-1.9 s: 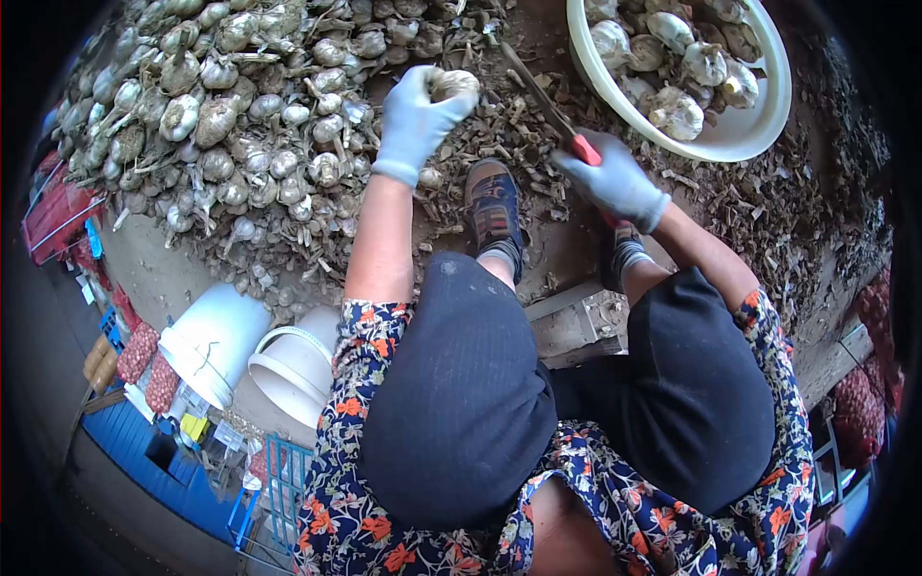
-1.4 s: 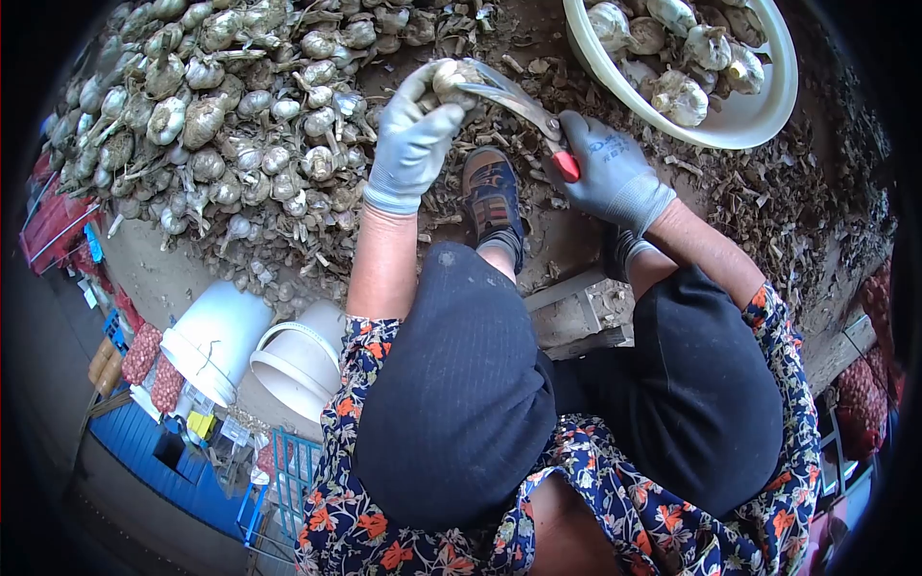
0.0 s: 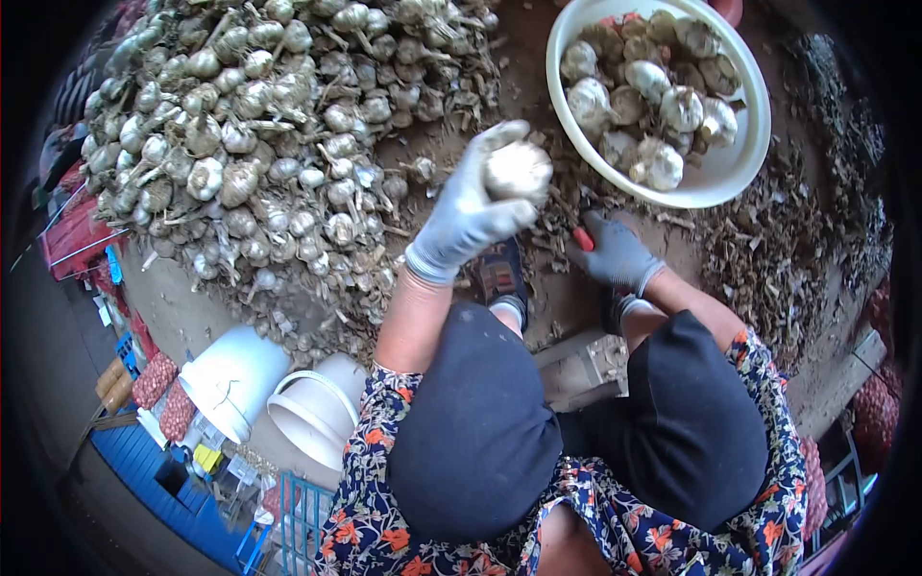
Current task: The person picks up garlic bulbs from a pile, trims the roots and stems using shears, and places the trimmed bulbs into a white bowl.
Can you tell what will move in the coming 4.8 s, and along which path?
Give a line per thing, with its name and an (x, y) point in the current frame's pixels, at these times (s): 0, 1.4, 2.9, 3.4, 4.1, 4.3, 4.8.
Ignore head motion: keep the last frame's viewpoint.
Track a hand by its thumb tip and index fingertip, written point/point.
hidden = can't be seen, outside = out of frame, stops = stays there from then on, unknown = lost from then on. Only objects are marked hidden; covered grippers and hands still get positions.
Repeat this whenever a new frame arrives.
red-handled shears: (576, 230) (529, 203) (572, 213) (550, 213) (571, 229) (574, 217) (553, 223)
garlic bulb: hidden (447, 169) (477, 191) (479, 183) (635, 69) (641, 46) hidden
left hand: (525, 202)/(518, 132) (493, 199)/(429, 148) (489, 226)/(480, 170) (478, 193)/(486, 164) (575, 151)/(527, 75) (480, 205)/(483, 200) (428, 175)/(413, 158)
right hand: (570, 245)/(589, 234) (544, 239)/(553, 204) (574, 241)/(586, 230) (536, 246)/(550, 263) (563, 258)/(579, 271) (569, 251)/(580, 260) (552, 258)/(565, 255)

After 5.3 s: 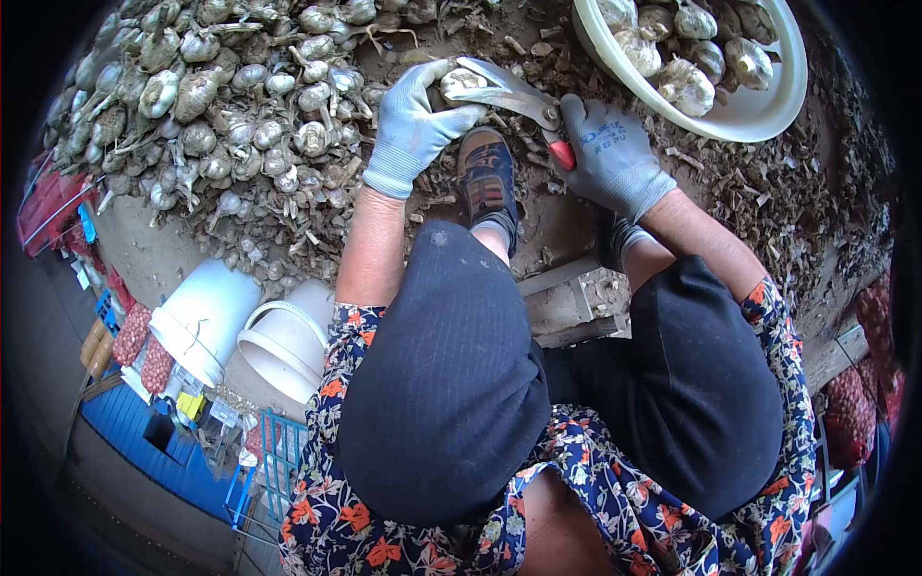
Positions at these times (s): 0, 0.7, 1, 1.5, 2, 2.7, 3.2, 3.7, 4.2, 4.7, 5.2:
red-handled shears: (547, 115) (547, 135) (577, 141) (570, 141) (544, 115) (562, 129) (547, 132) (569, 141) (551, 142) (537, 120) (567, 113)
garlic bulb: (375, 96) (375, 96) (375, 96) (400, 91) (439, 86) (424, 83) (483, 92) hidden hidden hidden hidden
garlic bulb: hidden hidden hidden hidden hidden hidden hidden (405, 143) (404, 118) (448, 89) (463, 105)
left hand: (481, 112)/(457, 68) (487, 102)/(482, 80) (483, 82)/(490, 93) (381, 101)/(367, 85) (475, 109)/(442, 69) (443, 91)/(422, 58) (470, 69)/(488, 74) (392, 106)/(392, 110) (422, 136)/(402, 106) (487, 116)/(450, 74) (468, 130)/(478, 95)
right hand: (562, 146)/(575, 116) (542, 173)/(557, 163) (569, 171)/(590, 188) (563, 176)/(580, 186) (563, 147)/(573, 118) (565, 155)/(583, 145) (534, 170)/(550, 180) (558, 173)/(572, 189) (559, 174)/(571, 156) (558, 152)/(562, 112) (574, 140)/(589, 122)

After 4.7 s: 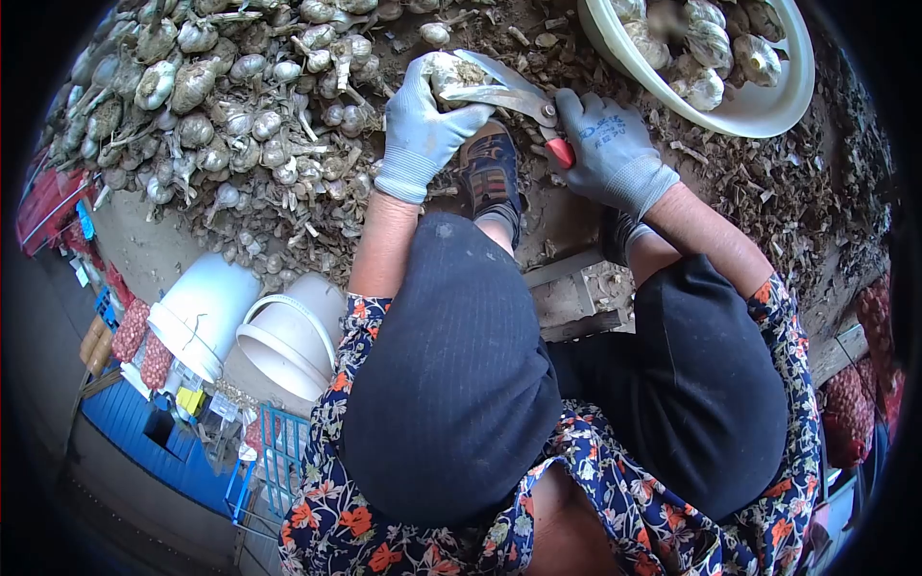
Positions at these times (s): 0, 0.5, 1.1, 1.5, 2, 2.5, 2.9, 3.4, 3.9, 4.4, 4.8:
red-handled shears: (543, 111) (573, 104) (553, 123) (579, 130) (555, 105) (579, 126) (577, 113) (573, 114) (577, 121) (592, 136) (565, 155)
garlic bulb: (452, 78) (468, 94) (480, 79) (697, 4) hidden hidden hidden hidden hidden hidden hidden
garlic bulb: (434, 33) (434, 33) (434, 33) (454, 38) (478, 46) (470, 52) (484, 64) (498, 68) (506, 82) hidden hidden
garlic bulb: hidden hidden hidden hidden hidden hidden hidden hidden hidden (477, 66) (443, 68)
left hand: (492, 106)/(455, 63) (474, 119)/(484, 84) (501, 95)/(487, 67) (485, 5)/outside (497, 59)/(458, 29) (463, 59)/(473, 42) (494, 92)/(489, 48) (519, 104)/(498, 54) (523, 110)/(516, 74) outside (461, 65)/(455, 72)
right hand: (564, 143)/(568, 103) (580, 132)/(596, 114) (549, 161)/(569, 148) (577, 168)/(589, 169) (550, 139)/(570, 132) (584, 158)/(603, 138) (587, 149)/(602, 117) (588, 152)/(597, 108) (595, 155)/(605, 129) (604, 161)/(614, 150) (574, 185)/(585, 176)

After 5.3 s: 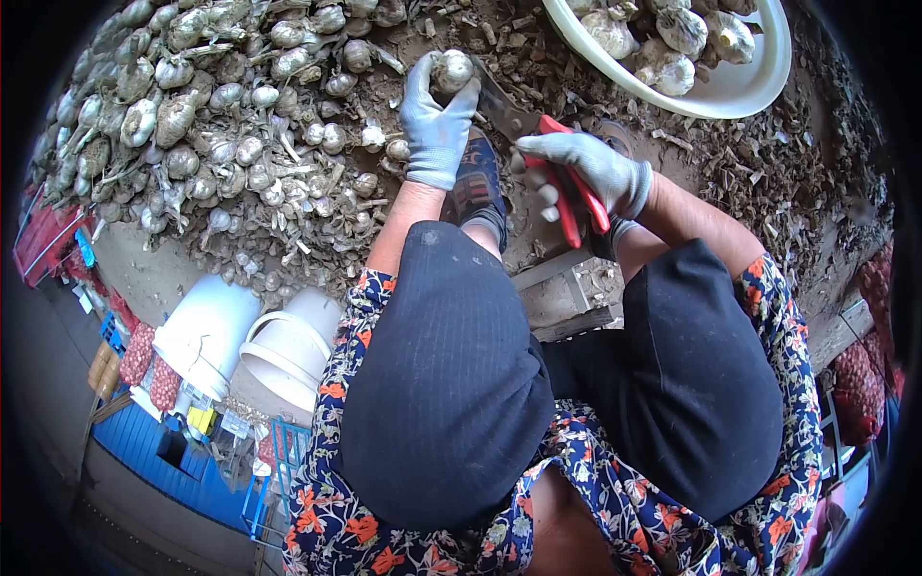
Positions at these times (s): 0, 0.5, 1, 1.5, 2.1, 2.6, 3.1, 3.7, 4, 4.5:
red-handled shears: (524, 127) (552, 102) (531, 111) (542, 140) (574, 141) (536, 142) (527, 111) (528, 114) (527, 113) (530, 125)
garlic bulb: (451, 71) (445, 63) (441, 85) (470, 106) (459, 71) hidden hidden hidden hidden hidden
garlic bulb: hidden hidden hidden hidden hidden (372, 118) (414, 81) (428, 90) (433, 90) (456, 103)
left hand: (471, 78)/(432, 51) (462, 82)/(443, 34) (470, 110)/(435, 62) (489, 128)/(471, 95) (492, 76)/(471, 53) (389, 116)/(377, 118) (428, 102)/(420, 78) (437, 107)/(436, 81) (451, 111)/(428, 80) (479, 116)/(465, 99)
right hand: (519, 143)/(517, 168) (553, 141)/(576, 113) (554, 143)/(563, 108) (560, 169)/(576, 149) (575, 158)/(586, 152) (550, 165)/(563, 153) (541, 140)/(556, 113) (546, 144)/(551, 107) (540, 149)/(550, 109) (547, 158)/(560, 130)

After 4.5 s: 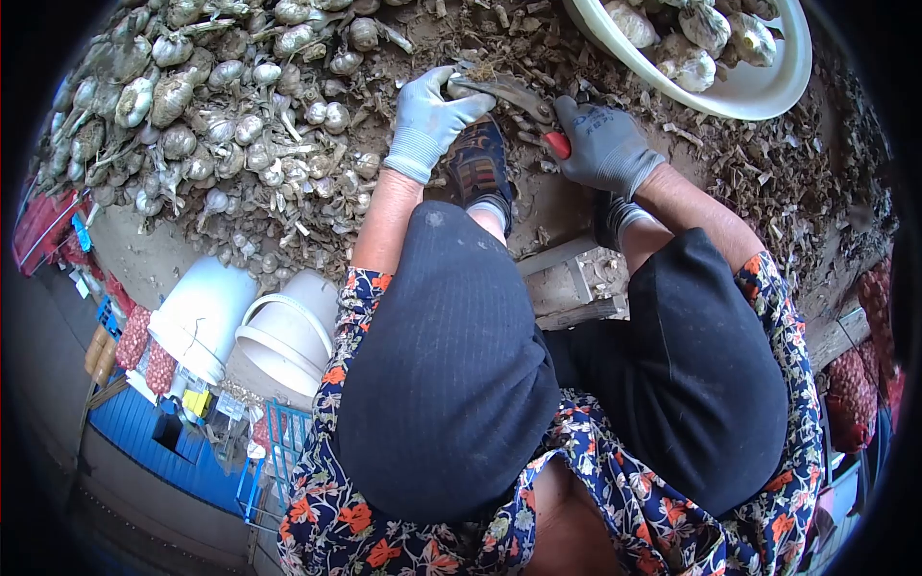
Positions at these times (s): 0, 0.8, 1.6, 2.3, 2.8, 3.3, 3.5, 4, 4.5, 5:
red-handled shears: (542, 111) (548, 120) (554, 122) (544, 119) (550, 114) (554, 85) (547, 85) (574, 110) (565, 117) (544, 92)
garlic bulb: (467, 85) (447, 68) hidden hidden hidden hidden hidden hidden hidden hidden
garlic bulb: (363, 35) (363, 35) (392, 53) (417, 71) (423, 75) (452, 50) (458, 57) (458, 101) hidden hidden
garlic bulb: (346, 62) (346, 62) (346, 62) (346, 62) (346, 62) (346, 62) (346, 62) (346, 62) (344, 61) (426, 58)
left hand: (490, 99)/(476, 81) (458, 81)/(453, 52) (390, 41)/(366, 20) (415, 48)/(411, 88) (437, 94)/(411, 57) (480, 77)/(442, 24) (500, 88)/(455, 32) (482, 126)/(493, 81) (365, 50)/(332, 62) (446, 71)/(412, 40)
right hand: (558, 145)/(572, 117) (546, 164)/(563, 175) (557, 160)/(572, 154) (549, 144)/(569, 136) (556, 146)/(575, 135) (569, 118)/(579, 79) (563, 115)/(576, 77) (583, 140)/(596, 123) (574, 144)/(590, 131) (553, 119)/(571, 98)

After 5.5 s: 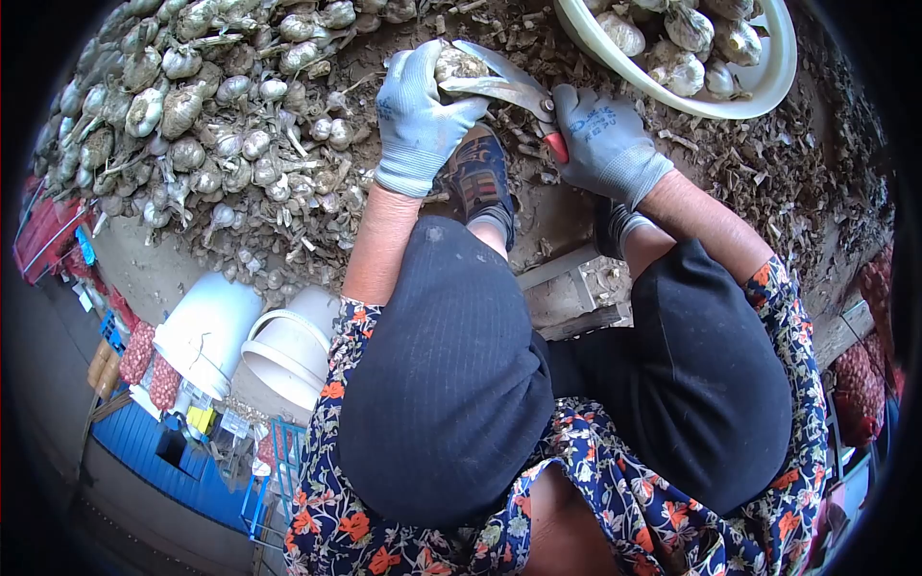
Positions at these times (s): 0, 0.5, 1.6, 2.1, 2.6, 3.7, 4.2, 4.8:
red-handled shears: (542, 105) (577, 123) (559, 119) (558, 95) (544, 106) (561, 110) (544, 113) (572, 123)
garlic bulb: (460, 69) (463, 92) hidden hidden hidden hidden hidden hidden
garlic bulb: hidden hidden hidden (440, 51) (450, 76) (471, 75) (465, 65) hidden
left hand: (484, 97)/(451, 50) (475, 114)/(467, 67) (410, 15)/(394, 26) (454, 65)/(436, 42) (472, 98)/(457, 66) (496, 90)/(465, 60) (482, 79)/(468, 49) outside
right hand: (552, 139)/(573, 105) (586, 147)/(598, 133) (556, 161)/(565, 167) (571, 128)/(583, 101) (558, 137)/(569, 110) (565, 145)/(580, 127) (538, 149)/(559, 139) (566, 156)/(579, 167)

